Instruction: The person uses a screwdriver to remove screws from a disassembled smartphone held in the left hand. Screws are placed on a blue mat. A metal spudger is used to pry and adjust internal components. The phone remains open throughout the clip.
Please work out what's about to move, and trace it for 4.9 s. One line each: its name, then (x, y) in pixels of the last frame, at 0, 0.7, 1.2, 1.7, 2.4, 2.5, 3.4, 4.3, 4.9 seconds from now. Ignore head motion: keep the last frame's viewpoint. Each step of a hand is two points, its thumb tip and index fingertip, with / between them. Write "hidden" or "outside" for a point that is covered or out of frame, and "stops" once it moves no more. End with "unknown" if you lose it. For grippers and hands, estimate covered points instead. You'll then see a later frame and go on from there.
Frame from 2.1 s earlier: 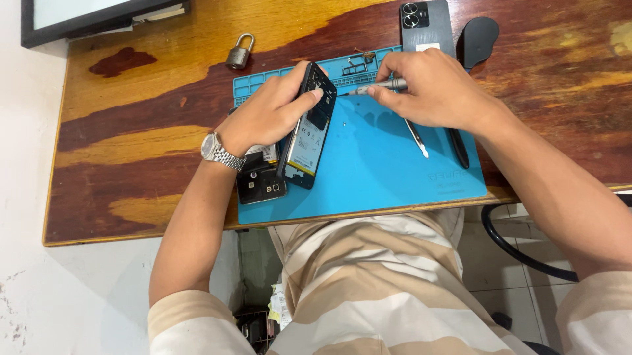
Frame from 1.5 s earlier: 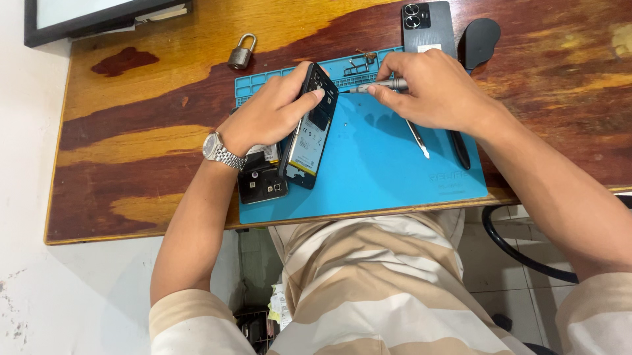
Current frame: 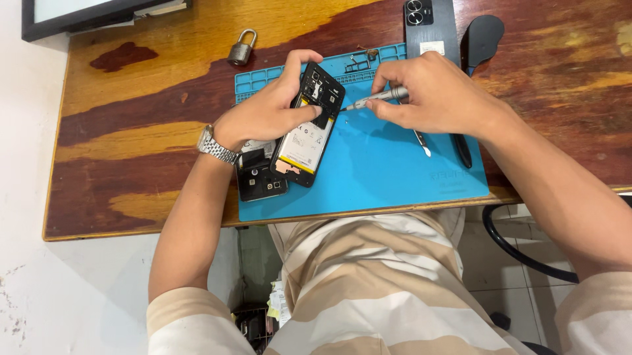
opened black smartphone with yellow-edged battery: (308, 125) (315, 123) (324, 133) (290, 137) (283, 137) stops
silver precision screwdriver: (378, 98) (358, 110) (357, 113) (345, 104) (328, 144) (343, 168) (345, 210) (367, 116) (375, 100)
left hand: (319, 111)/(321, 60) (312, 61)/(314, 73) (341, 99)/(324, 82) (288, 73)/(289, 83) (271, 75)/(269, 87) (272, 77)/(268, 88) stops
right hand: (373, 107)/(381, 96) (359, 120)/(364, 102) (350, 124)/(353, 108) (349, 117)/(350, 100) (336, 158)/(344, 142) (332, 181)/(347, 159) (342, 207)/(335, 197) (366, 125)/(355, 116) (365, 117)/(374, 102)

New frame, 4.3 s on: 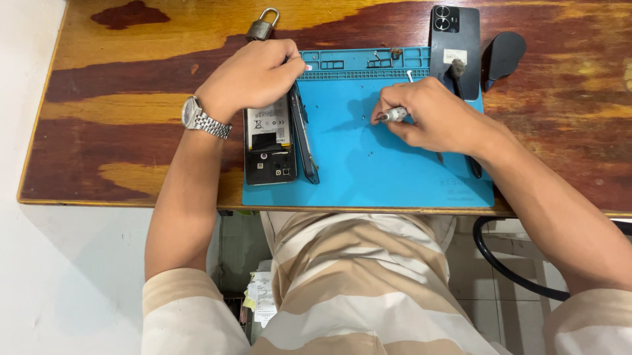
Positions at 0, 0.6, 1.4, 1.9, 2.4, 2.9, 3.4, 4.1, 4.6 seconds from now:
silver precision screwdriver: (393, 115) (403, 101) (386, 120) (376, 116) (400, 78) (384, 93) (382, 94) (350, 145) (352, 135)
right hand: (389, 125)/(381, 114) (390, 117)/(401, 102) (375, 140)/(389, 118) (367, 122)/(385, 108) (384, 91)/(393, 82) (376, 101)/(378, 92) (383, 104)/(383, 93) (350, 138)/(348, 128) (360, 130)/(356, 119)

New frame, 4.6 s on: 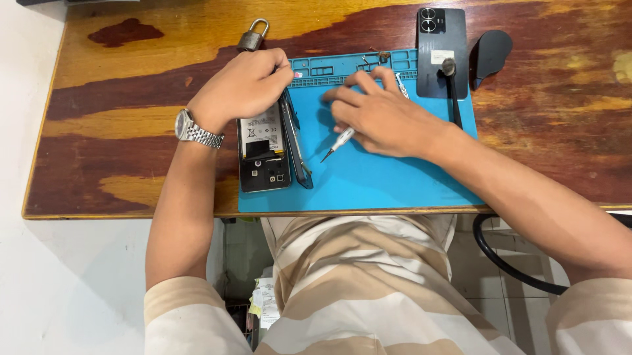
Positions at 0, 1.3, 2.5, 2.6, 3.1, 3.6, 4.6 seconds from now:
silver precision screwdriver: (343, 139) (373, 99) (361, 116) (363, 110) stops
left hand: (290, 70)/(282, 80) (291, 72)/(279, 82) (305, 115)/(312, 76) (305, 121)/(311, 72) (305, 131)/(308, 77) (306, 130)/(305, 87) (312, 111)/(309, 85)
right hand: (350, 133)/(345, 124) (367, 109)/(370, 107) (359, 129)/(359, 114) (366, 123)/(367, 110) (360, 119)/(358, 105) (363, 125)/(361, 111) (359, 132)/(364, 94)

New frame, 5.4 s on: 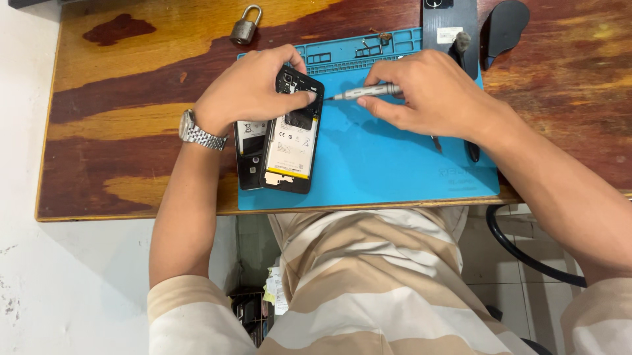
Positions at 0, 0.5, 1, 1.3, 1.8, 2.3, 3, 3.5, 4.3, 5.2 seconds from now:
opened black smartphone with yellow-edged battery: (293, 129) (294, 130) (298, 130) (304, 130) (311, 130) (313, 129) (325, 101) (300, 98) (296, 92) (296, 94)
silver precision screwdriver: (366, 92) (349, 120) (336, 133) (336, 137) (337, 145) (337, 146) (353, 101) (362, 89) (379, 52) (366, 76)
left hand: (311, 99)/(299, 74) (307, 121)/(297, 78) (312, 132)/(311, 70) (317, 139)/(326, 71) (334, 147)/(338, 79) (334, 132)/(337, 82) (329, 87)/(349, 35) (310, 87)/(332, 43) (292, 85)/(337, 39) (307, 98)/(336, 41)
right hand: (364, 105)/(375, 90) (357, 129)/(340, 107) (348, 133)/(329, 116) (344, 129)/(335, 116) (343, 137)/(340, 120) (338, 133)/(343, 116) (344, 104)/(351, 85) (369, 93)/(361, 77) (380, 62)/(383, 51) (363, 87)/(363, 70)

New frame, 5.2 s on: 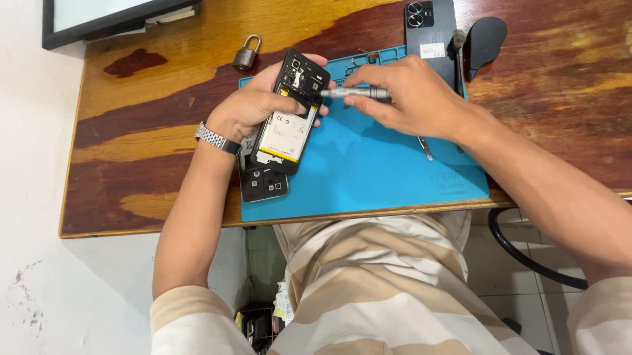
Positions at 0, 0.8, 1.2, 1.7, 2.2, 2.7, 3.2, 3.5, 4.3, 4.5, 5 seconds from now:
right hand: (350, 103)/(351, 87) (348, 104)/(348, 89) (348, 106)/(352, 93) (348, 105)/(352, 81) (352, 115)/(354, 76) (356, 125)/(360, 86) (374, 106)/(371, 93) (371, 111)/(368, 101) (368, 113)/(364, 103) (355, 115)/(358, 105) (350, 105)/(360, 103)

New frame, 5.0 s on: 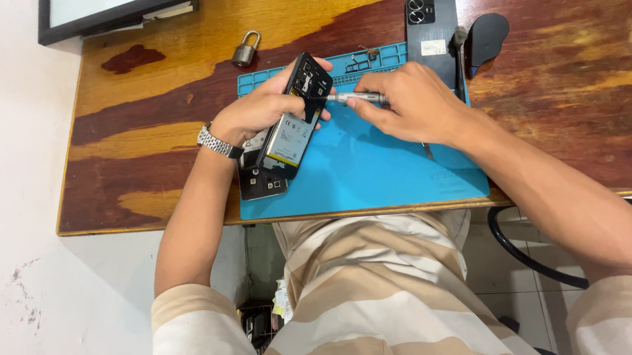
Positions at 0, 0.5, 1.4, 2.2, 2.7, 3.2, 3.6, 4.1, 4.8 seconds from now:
silver precision screwdriver: (355, 98) (354, 98) (354, 98) (356, 98) (347, 94) (348, 94) (351, 94) (350, 94) (360, 77)
left hand: (300, 114)/(331, 68) (301, 114)/(330, 68) (302, 114)/(332, 68) (301, 112)/(329, 68) (306, 110)/(331, 69) stops
right hand: (352, 104)/(362, 101) (351, 106)/(359, 100) (352, 105)/(360, 100) (358, 111)/(365, 93) (350, 104)/(360, 96) (348, 104)/(358, 99) (352, 110)/(366, 81) (353, 109)/(358, 65) (356, 85)/(362, 72)

